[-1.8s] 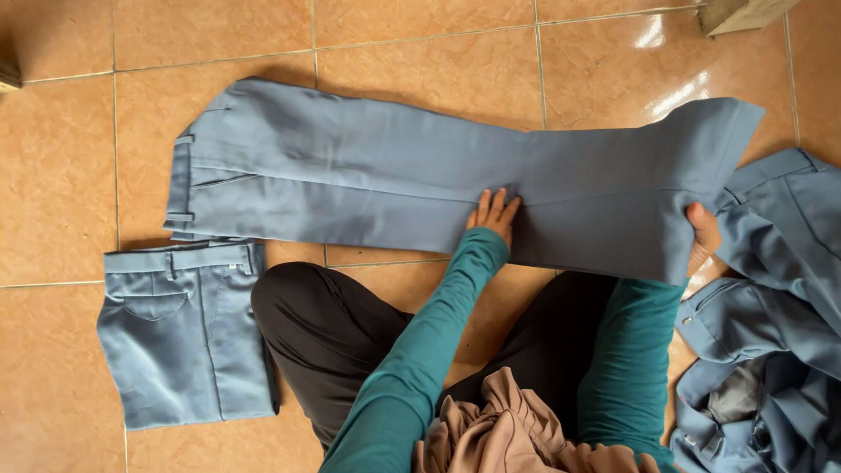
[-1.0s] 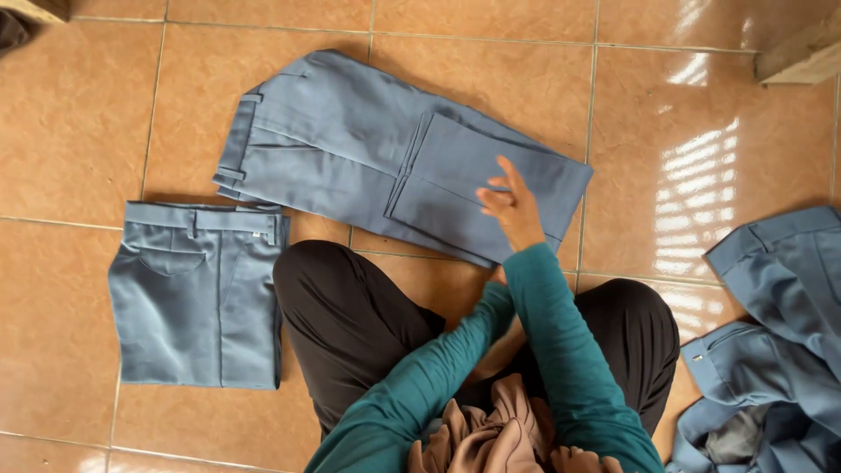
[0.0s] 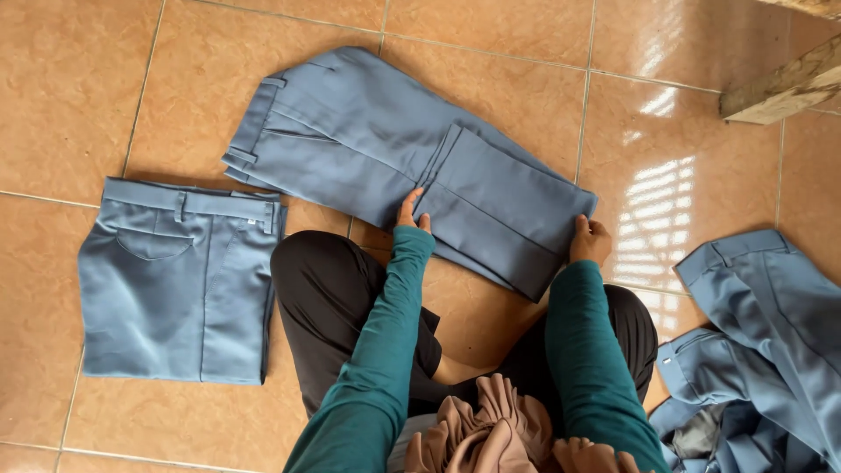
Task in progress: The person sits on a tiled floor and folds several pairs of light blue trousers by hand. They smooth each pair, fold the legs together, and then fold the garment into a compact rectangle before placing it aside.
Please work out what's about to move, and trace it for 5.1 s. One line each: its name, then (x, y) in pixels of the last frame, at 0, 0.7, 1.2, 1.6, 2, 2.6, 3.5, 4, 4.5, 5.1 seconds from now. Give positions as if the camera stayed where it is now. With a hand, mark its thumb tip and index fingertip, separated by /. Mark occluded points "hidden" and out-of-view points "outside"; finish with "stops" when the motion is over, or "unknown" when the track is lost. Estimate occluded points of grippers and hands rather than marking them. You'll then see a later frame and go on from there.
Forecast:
light blue trousers: (414, 168) (414, 167) (408, 166) (470, 194) (457, 197) (447, 194) (438, 188) (446, 191) (446, 198) (454, 194)
left hand: (424, 212)/(419, 187) (461, 235)/(450, 204) (457, 234)/(442, 203) (506, 298)/(497, 236) (506, 270)/(495, 268) (412, 191)/(393, 188) (447, 290)/(456, 285) (472, 301)/(468, 302) (461, 250)/(464, 244) (355, 182)/(348, 181)
right hand: (583, 213)/(586, 219) (529, 231)/(553, 217) (554, 241)/(568, 234) (642, 249)/(646, 225) (509, 188)/(539, 138) (510, 254)/(513, 234) (556, 193)/(540, 203) (549, 176)/(546, 181) (523, 204)/(524, 188) (484, 251)/(487, 227)

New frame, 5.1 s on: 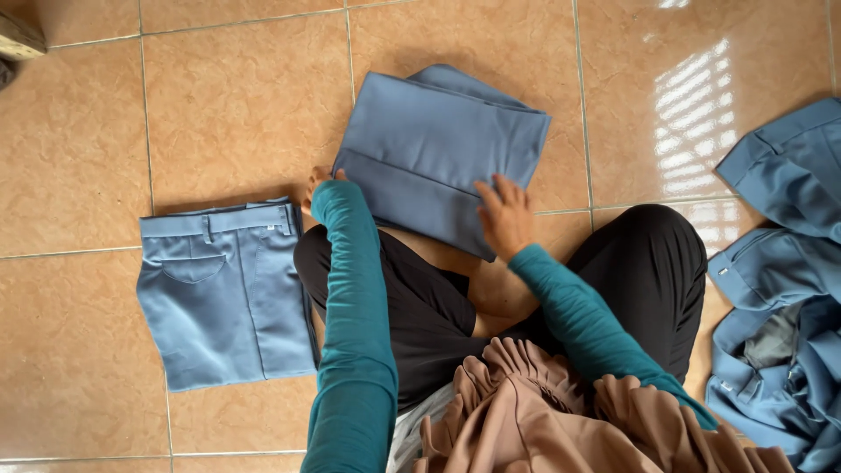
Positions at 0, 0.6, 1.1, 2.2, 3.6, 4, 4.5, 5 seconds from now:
light blue trousers: (439, 160) (447, 154) (437, 162) (455, 138) (470, 147) (466, 150) stops
left hand: (341, 173)/(335, 174) (385, 189)/(344, 194) (380, 190)/(386, 185) (497, 221)/(491, 189) (410, 188)/(396, 179) (398, 168)/(383, 170) (389, 128)/(382, 143) (383, 118)/(375, 115)
right hand: (482, 210)/(478, 185) (474, 238)/(485, 185) (488, 239)/(477, 194) (517, 212)/(523, 216) (553, 195)/(558, 202) (543, 173)/(545, 178) (538, 135)/(539, 144) (549, 113)/(553, 116)

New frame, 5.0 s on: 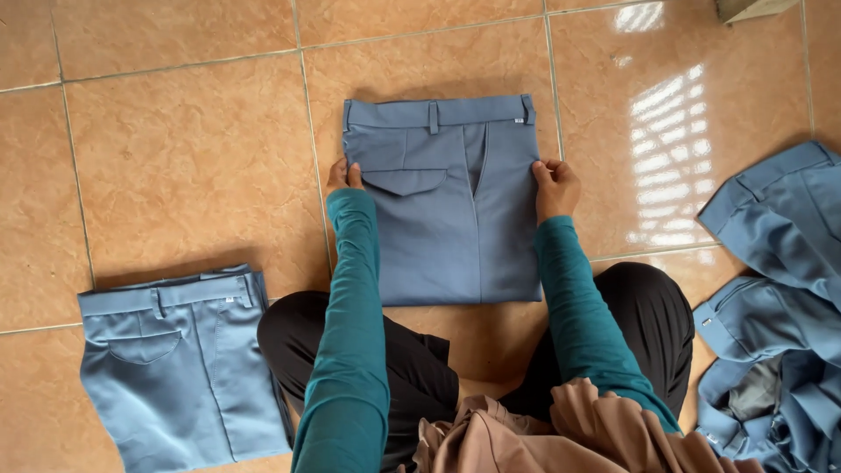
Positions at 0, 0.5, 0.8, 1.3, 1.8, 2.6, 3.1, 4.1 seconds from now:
light blue trousers: (447, 201) (447, 192) (450, 186) (449, 190) (456, 192) (459, 192) (450, 212) (186, 378)
left hand: (356, 165)/(347, 160) (425, 176)/(410, 149) (429, 170)/(412, 143) (466, 240)/(451, 213) (452, 215)/(430, 187) (410, 213)/(369, 212) (406, 215)/(385, 213) (150, 390)/(133, 388)
right hand: (536, 161)/(540, 163) (485, 166)/(507, 137) (487, 157)/(510, 127) (491, 232)/(510, 203) (484, 198)/(507, 167) (519, 191)/(558, 162) (496, 208)/(505, 201) (233, 405)/(253, 352)

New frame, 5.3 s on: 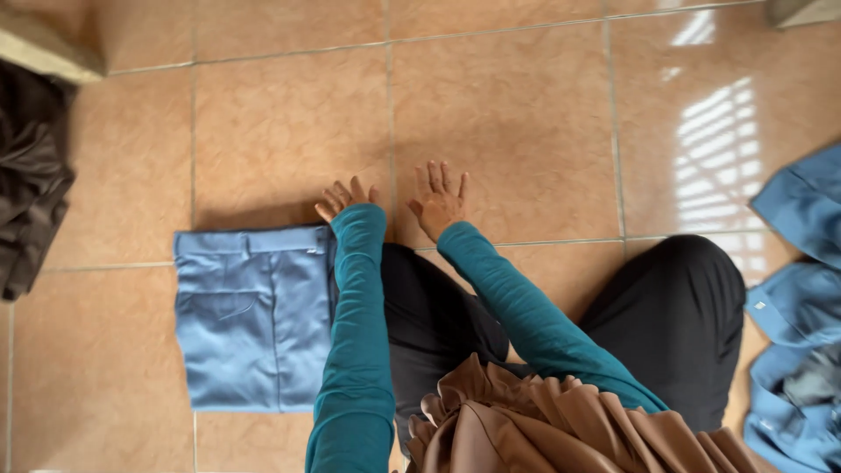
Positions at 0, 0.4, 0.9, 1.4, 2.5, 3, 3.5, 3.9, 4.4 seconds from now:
light blue trousers: (804, 204) (804, 204) (804, 204) (804, 204) outside outside outside (703, 166) (638, 152)
left hand: (375, 187)/(353, 179) (510, 174)/(490, 160) (778, 270)/(774, 247) (723, 304)/(763, 289) (700, 190)/(648, 166) (695, 219)/(655, 188) (643, 195)/(620, 180) (524, 146)/(507, 114) (591, 185)/(585, 155)
right hand: (407, 201)/(419, 167) (533, 186)/(556, 161) (790, 272)/(807, 266) outside (783, 271)/(778, 249) (777, 274)/(803, 266) (710, 226)/(753, 210) (586, 185)/(601, 156) (633, 167)/(650, 141)

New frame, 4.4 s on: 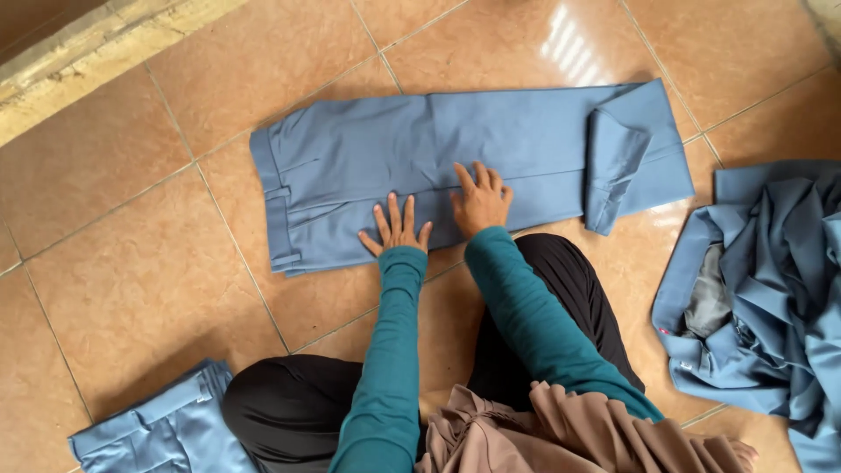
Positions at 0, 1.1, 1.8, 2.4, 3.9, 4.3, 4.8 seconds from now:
light blue trousers: (467, 168) (368, 224) (330, 248) (348, 236) (325, 245) (329, 245) (337, 236)
left hand: (429, 225)/(412, 199) (403, 244)/(392, 219) (398, 238)/(385, 216) (352, 256)/(340, 233) (388, 205)/(377, 181) (359, 213)/(338, 193) (408, 257)/(377, 238)
right hand: (454, 196)/(456, 167) (425, 234)/(419, 208) (418, 237)/(437, 194) (511, 173)/(531, 119) (398, 215)/(393, 189) (461, 169)/(467, 144) (486, 187)/(522, 167)

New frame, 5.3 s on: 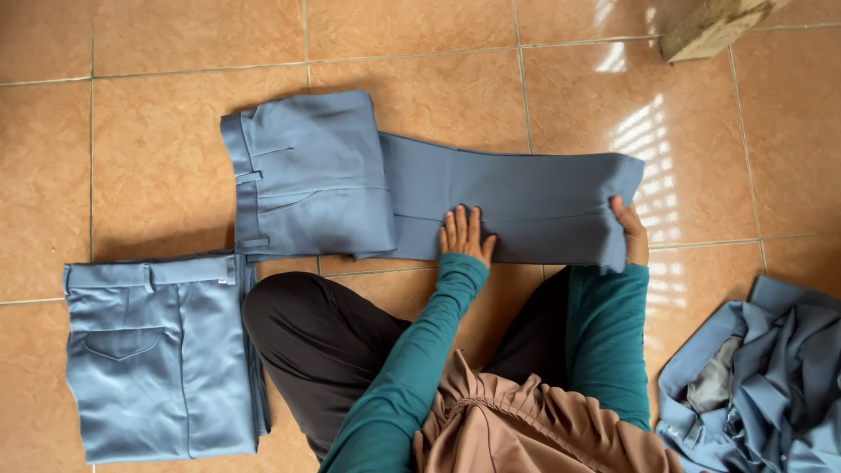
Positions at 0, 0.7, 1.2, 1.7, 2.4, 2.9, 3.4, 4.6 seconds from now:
light blue trousers: (414, 194) (419, 197) (393, 194) (376, 189) (433, 188) (433, 187) (443, 188) (442, 201)
left hand: (495, 239)/(475, 210) (486, 192)/(498, 192) (392, 191)/(404, 189) (425, 247)/(410, 196) (473, 227)/(453, 189) (440, 206)/(416, 188) (490, 267)/(462, 209) (516, 298)/(510, 298)
right hand: (612, 198)/(620, 184) (548, 194)/(548, 185) (541, 199)/(540, 183) (503, 215)/(515, 214) (597, 202)/(605, 196) (594, 211)/(613, 201) (613, 221)/(633, 187) (485, 231)/(486, 202)

